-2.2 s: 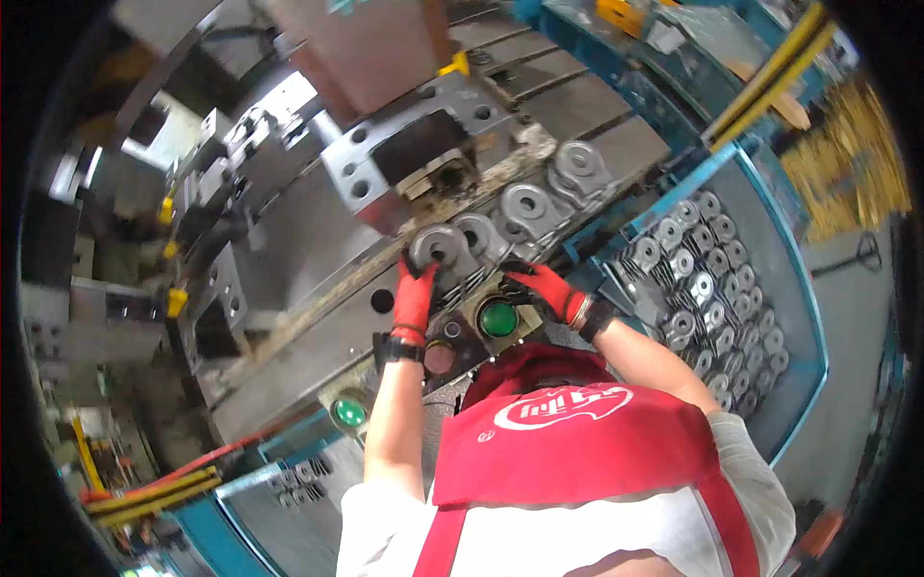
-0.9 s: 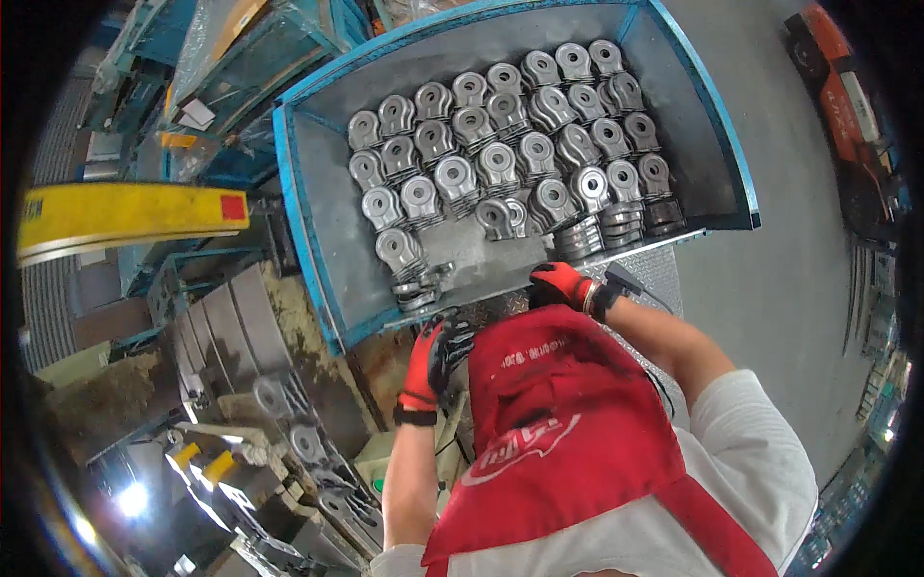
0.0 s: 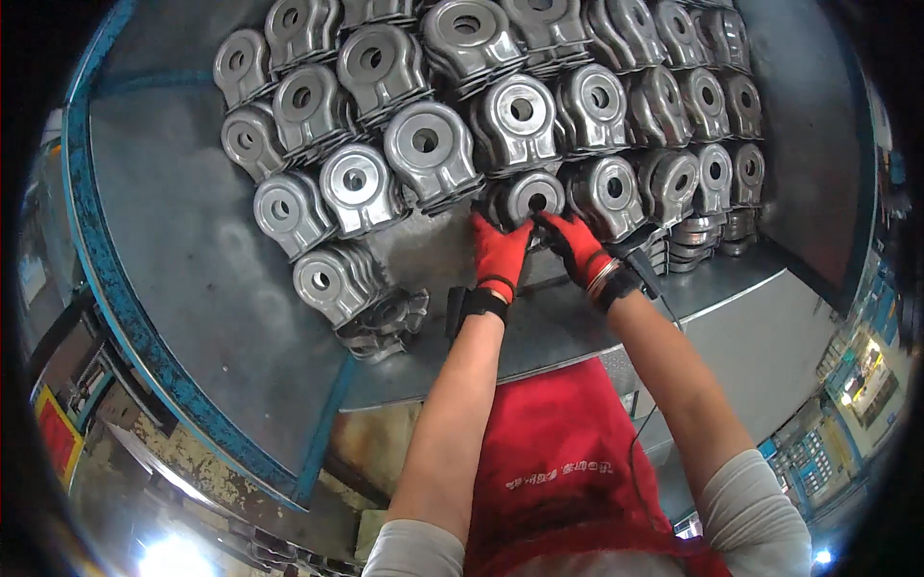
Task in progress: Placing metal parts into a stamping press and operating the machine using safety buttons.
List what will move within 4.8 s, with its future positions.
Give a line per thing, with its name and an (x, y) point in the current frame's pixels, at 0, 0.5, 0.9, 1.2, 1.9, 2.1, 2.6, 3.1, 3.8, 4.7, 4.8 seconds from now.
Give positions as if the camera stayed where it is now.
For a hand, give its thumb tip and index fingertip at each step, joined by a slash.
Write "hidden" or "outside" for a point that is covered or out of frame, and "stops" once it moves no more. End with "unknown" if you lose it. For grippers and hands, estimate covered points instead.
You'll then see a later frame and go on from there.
stack of stamped metal brackets: (531, 203) (533, 216) (535, 213) (541, 206) (516, 435) (433, 535) outside outside (368, 564) outside outside
left hand: (527, 218)/(478, 200) (527, 227)/(480, 214) (523, 225)/(491, 212) (534, 213)/(498, 203) (536, 494)/(470, 442) outside/(420, 538) outside (381, 568)/(380, 561) (389, 564)/(378, 554) (395, 576)/(370, 576) outside
right hand: (541, 213)/(543, 209) (542, 243)/(541, 221) (554, 222)/(540, 218) (546, 232)/(533, 229) (601, 397)/(578, 360) (551, 459)/(491, 457) (450, 573)/(425, 562) outside outside outside/(347, 574) outside/(335, 576)

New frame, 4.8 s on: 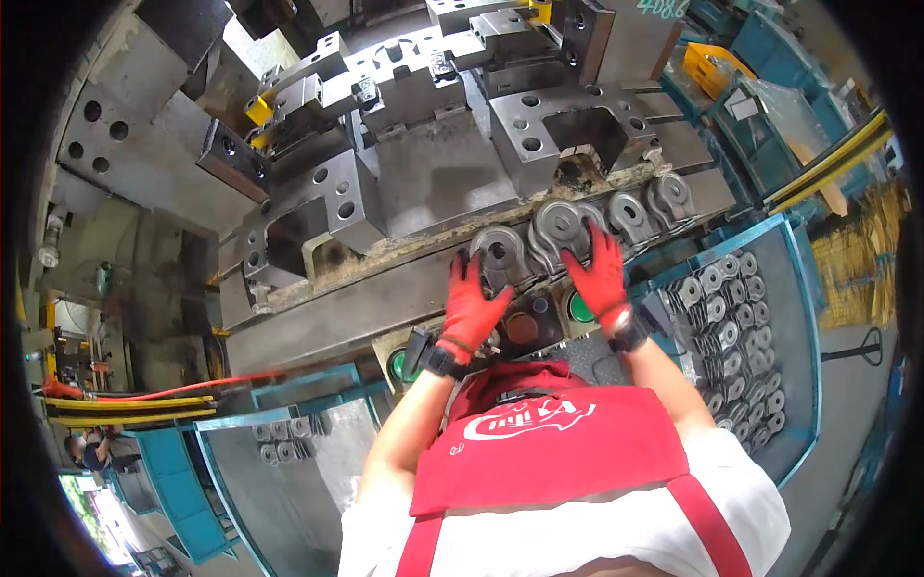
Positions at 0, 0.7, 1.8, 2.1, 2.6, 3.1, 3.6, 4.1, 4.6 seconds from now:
round stamped metal bracket: (559, 225) (511, 204) (420, 87) (407, 72) (403, 50) (403, 50) (401, 50) stops
left hand: (509, 292)/(478, 252) (347, 347)/(330, 334) (337, 393)/(329, 388) (354, 396)/(347, 392) (421, 377)/(397, 370) (416, 375)/(391, 369) (417, 372)/(389, 371) (412, 368)/(387, 361) (425, 54)/(367, 48)
right hand: (563, 259)/(586, 229) (514, 253)/(536, 174) (393, 73)/(404, 62) (375, 88)/(414, 58) (597, 286)/(624, 267) (582, 303)/(610, 284) (583, 304)/(611, 284) (582, 305)/(609, 285) (598, 314)/(612, 304)

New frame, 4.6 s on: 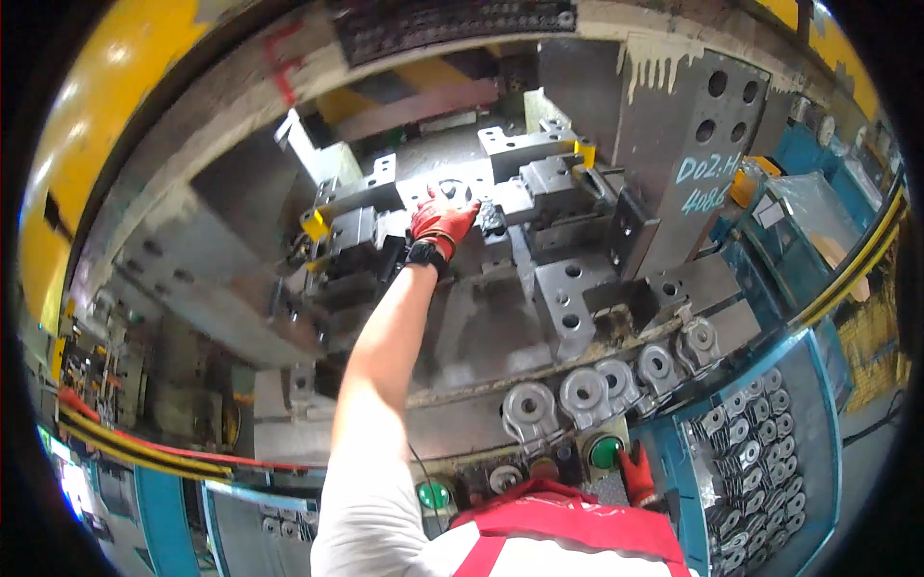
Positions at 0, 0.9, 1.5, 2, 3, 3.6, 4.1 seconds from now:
round stamped metal bracket: (450, 192) (467, 398) (325, 432) (318, 437) stops
round stamped metal bracket: (530, 405) (530, 405) (538, 399) (469, 277) hidden (449, 193) (449, 193)
left hand: (479, 206)/(424, 189) (473, 445)/(419, 382) (346, 451)/(300, 426) (328, 446)/(290, 435) (339, 484)/(312, 484) (348, 484)/(329, 475) (376, 479)/(357, 468)
right hand: (619, 453)/(634, 442) (530, 431)/(553, 382) (542, 423)/(569, 366) (473, 314)/(507, 242) (446, 203)/(472, 188) (395, 506)/(400, 465) outside/(385, 545)

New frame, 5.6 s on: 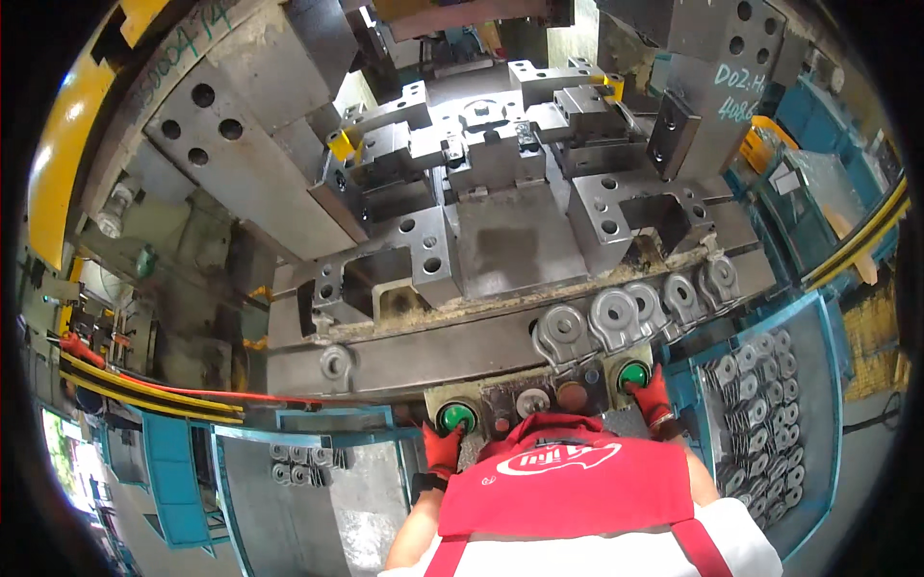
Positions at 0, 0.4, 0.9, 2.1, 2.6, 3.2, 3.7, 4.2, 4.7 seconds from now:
round stamped metal bracket: (482, 113) (482, 113) hidden (475, 111) (514, 158) (336, 374) (335, 364) stops
round stamped metal bracket: (614, 313) (614, 313) (614, 313) (614, 313) (614, 313) (637, 317) (505, 178) hidden hidden
left hand: (460, 426)/(424, 417) (464, 425)/(424, 419) (463, 425)/(423, 419) (491, 122)/(461, 109) (535, 196)/(483, 142) (363, 388)/(310, 380) (360, 381)/(314, 362) (328, 397)/(294, 398) (342, 409)/(313, 408)
right hand: (624, 387)/(659, 364) (625, 388)/(660, 363) (624, 389)/(660, 364) (637, 407)/(656, 398) (600, 346)/(638, 301) (640, 355)/(661, 298) (517, 214)/(547, 144) (480, 122)/(506, 95) (475, 129)/(516, 101)

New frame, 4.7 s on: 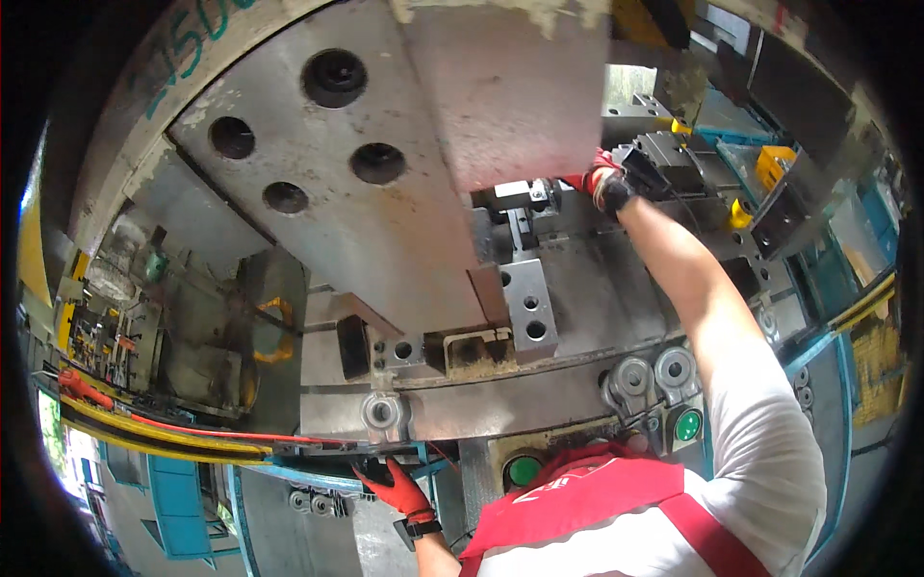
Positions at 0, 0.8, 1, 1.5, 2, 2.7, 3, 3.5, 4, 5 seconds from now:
round stamped metal bracket: hidden (561, 145) (561, 145) hidden hidden (560, 149) (551, 149) (645, 251) (403, 433) (383, 412)
round stamped metal bracket: (632, 376) (632, 376) (632, 376) (632, 376) (632, 376) (632, 376) (632, 376) (632, 376) (621, 373) (591, 146)
left hand: (390, 461)/(356, 460) (527, 464)/(481, 458) (526, 463)/(483, 455) (513, 467)/(472, 458) (512, 470)/(476, 459) (594, 170)/(532, 137) (582, 154)/(524, 128) (657, 307)/(592, 234) (437, 454)/(372, 434) (371, 449)/(333, 447)
right hand: (547, 167)/(586, 138) (688, 411)/(699, 396) (685, 416)/(698, 401) (673, 425)/(693, 406) (671, 426)/(693, 408) (668, 434)/(691, 419) (674, 439)/(696, 426) (621, 412)/(634, 376) (615, 399)/(640, 349) (560, 171)/(596, 126)

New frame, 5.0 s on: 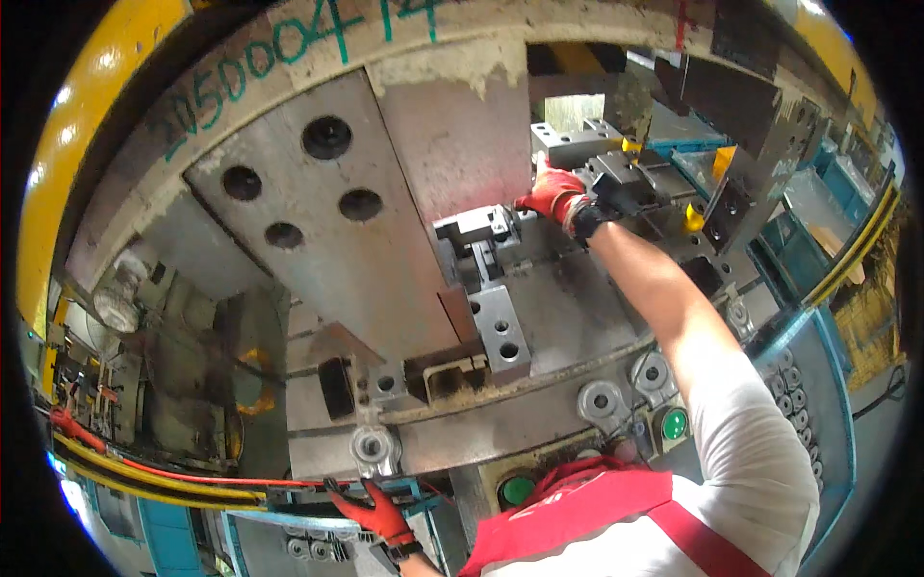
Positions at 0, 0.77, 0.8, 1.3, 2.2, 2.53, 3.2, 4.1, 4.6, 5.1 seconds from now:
round stamped metal bracket: (546, 176) (521, 183) (521, 183) (521, 183) (521, 183) (521, 183) (521, 183) (526, 173) (477, 460) (369, 441)
left hand: (365, 485)/(327, 486) (396, 513)/(373, 516) (403, 512)/(381, 514) (507, 451)/(493, 441) (521, 440)/(500, 430) (506, 490)/(480, 482) (569, 322)/(540, 292) (561, 202)/(494, 175) (504, 485)/(437, 456) (394, 453)/(341, 437)
right hand: (519, 203)/(550, 156) (509, 259)/(539, 212) (521, 286)/(546, 234) (651, 423)/(676, 412) (641, 429)/(666, 416) (656, 433)/(676, 412) (659, 429)/(677, 411) (665, 417)/(676, 398) (593, 439)/(605, 386) (604, 415)/(619, 364)

